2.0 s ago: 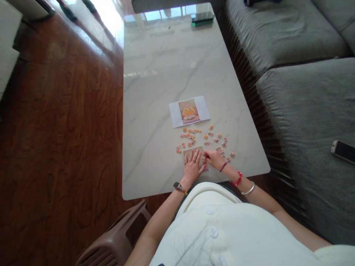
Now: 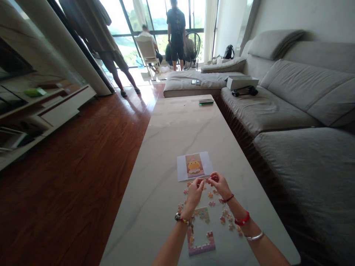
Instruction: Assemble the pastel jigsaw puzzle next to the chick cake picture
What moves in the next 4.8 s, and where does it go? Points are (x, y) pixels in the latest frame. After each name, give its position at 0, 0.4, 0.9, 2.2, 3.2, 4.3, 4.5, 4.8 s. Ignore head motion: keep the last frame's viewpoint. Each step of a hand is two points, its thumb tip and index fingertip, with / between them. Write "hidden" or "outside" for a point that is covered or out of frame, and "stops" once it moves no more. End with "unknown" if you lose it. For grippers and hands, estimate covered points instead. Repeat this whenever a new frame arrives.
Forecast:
pink jigsaw piece: (207, 180) (205, 179) (204, 181) (204, 181) (212, 224) (205, 174) (205, 175) (209, 182)
left hand: (205, 182)/(206, 183) (206, 176)/(205, 179) (205, 180)/(205, 183) (204, 181)/(205, 183) (202, 235)/(207, 227) (199, 179)/(202, 172) (198, 181)/(200, 174) (199, 189)/(201, 183)
right hand: (208, 180)/(211, 178) (206, 179)/(206, 177) (206, 182)/(206, 178) (206, 181)/(206, 180) (214, 226)/(212, 225) (208, 175)/(207, 174) (207, 177)/(207, 176) (210, 182)/(209, 182)

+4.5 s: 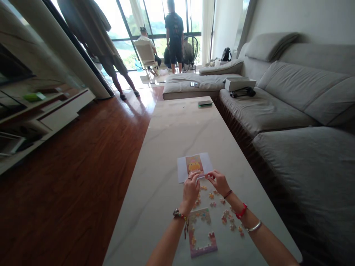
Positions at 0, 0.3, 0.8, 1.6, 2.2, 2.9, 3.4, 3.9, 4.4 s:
pink jigsaw piece: (205, 176) (210, 183) (215, 225) (214, 227) (206, 178) (214, 219) (215, 225) (216, 231) (213, 235)
left hand: (198, 182)/(201, 176) (199, 190)/(202, 184) (206, 243)/(210, 236) (208, 248)/(214, 239) (196, 183)/(199, 179) (205, 234)/(209, 226) (211, 254)/(217, 245) (209, 258)/(216, 243) (195, 261)/(196, 245)
right hand: (208, 179)/(207, 177) (210, 184)/(210, 183) (218, 229)/(216, 227) (216, 232)/(214, 230) (208, 178)/(207, 178) (217, 220)/(216, 220) (219, 232)/(214, 228) (218, 235)/(216, 235) (218, 246)/(212, 239)

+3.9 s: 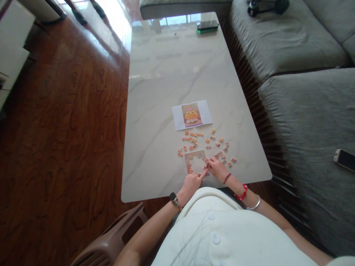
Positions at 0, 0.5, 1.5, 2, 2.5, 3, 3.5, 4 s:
left hand: (201, 180)/(207, 172) (190, 181)/(191, 173) (188, 181)/(188, 172) (188, 181)/(188, 171) (189, 181)/(189, 172) (205, 181)/(209, 174) stops

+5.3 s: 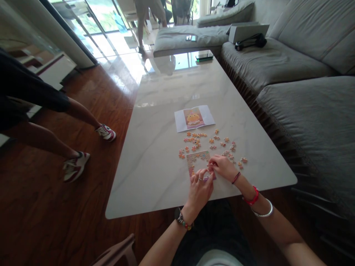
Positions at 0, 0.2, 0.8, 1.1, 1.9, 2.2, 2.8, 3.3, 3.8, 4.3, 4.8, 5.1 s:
pink and orange jigsaw piece: hidden hidden (223, 158) (222, 156) (211, 164) (212, 162) (219, 164) (213, 165) (219, 162) (210, 166) stops
left hand: (210, 183)/(215, 174) (210, 182)/(214, 174) (210, 183)/(215, 174) (211, 183)/(214, 173) (210, 183)/(213, 173) (210, 182)/(213, 173) (207, 176)/(209, 168) (205, 171)/(206, 165) (205, 172)/(207, 167) (211, 180)/(214, 174) stops
right hand: (211, 165)/(209, 166) (212, 169)/(210, 171) (224, 161)/(220, 158) (222, 160)/(221, 158) (209, 165)/(210, 163) (212, 163)/(212, 161) (219, 164)/(218, 161) (214, 166)/(212, 162) (221, 164)/(217, 159) (212, 168)/(210, 167) (211, 167)/(210, 169) (213, 173)/(208, 167)

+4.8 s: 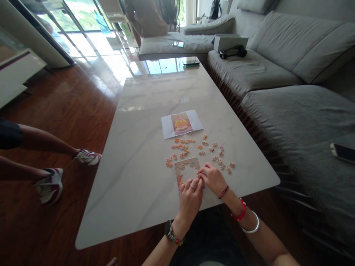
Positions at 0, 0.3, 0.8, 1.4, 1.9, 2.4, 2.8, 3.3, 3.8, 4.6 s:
pastel pink jigsaw piece: hidden hidden (223, 158) (214, 159) (198, 136) (197, 139) (203, 172) (199, 170) (201, 171) (200, 173)
left hand: (200, 189)/(203, 181) (201, 189)/(204, 181) (200, 187)/(203, 179) (198, 182)/(203, 177) (186, 151)/(191, 149) (181, 148)/(183, 146) (189, 182)/(191, 179) (201, 187)/(203, 178) (200, 187)/(203, 177) (200, 185)/(202, 171)
right hand: (200, 174)/(200, 176) (203, 181)/(197, 175) (225, 163)/(221, 158) (217, 161)/(216, 159) (199, 136)/(198, 136) (199, 140)/(197, 139) (206, 172)/(204, 172) (201, 169)/(198, 170) (201, 171)/(200, 171) (202, 177)/(199, 173)

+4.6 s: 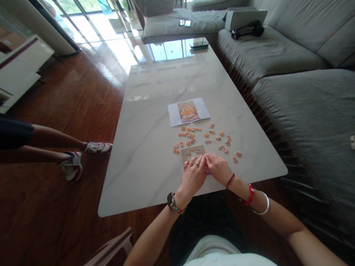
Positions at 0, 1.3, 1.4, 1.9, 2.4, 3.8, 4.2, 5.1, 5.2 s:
peach and yellow jigsaw piece: (239, 154) (239, 154) (239, 154) (239, 154) (239, 154) (239, 154) (239, 154) (234, 158) (233, 159)
left hand: (205, 171)/(207, 158) (198, 164)/(206, 157) (198, 164)/(205, 157) (199, 166)/(205, 159) (200, 166)/(205, 157) (172, 153)/(168, 143) (191, 175)/(189, 160) (176, 152)/(177, 149) (176, 153)/(177, 153)
right hand: (207, 164)/(204, 160) (205, 166)/(206, 160) (205, 166)/(206, 161) (205, 167)/(203, 160) (201, 180)/(203, 162) (214, 146)/(211, 138) (204, 166)/(200, 152) (238, 158)/(236, 152) (237, 158)/(234, 154)

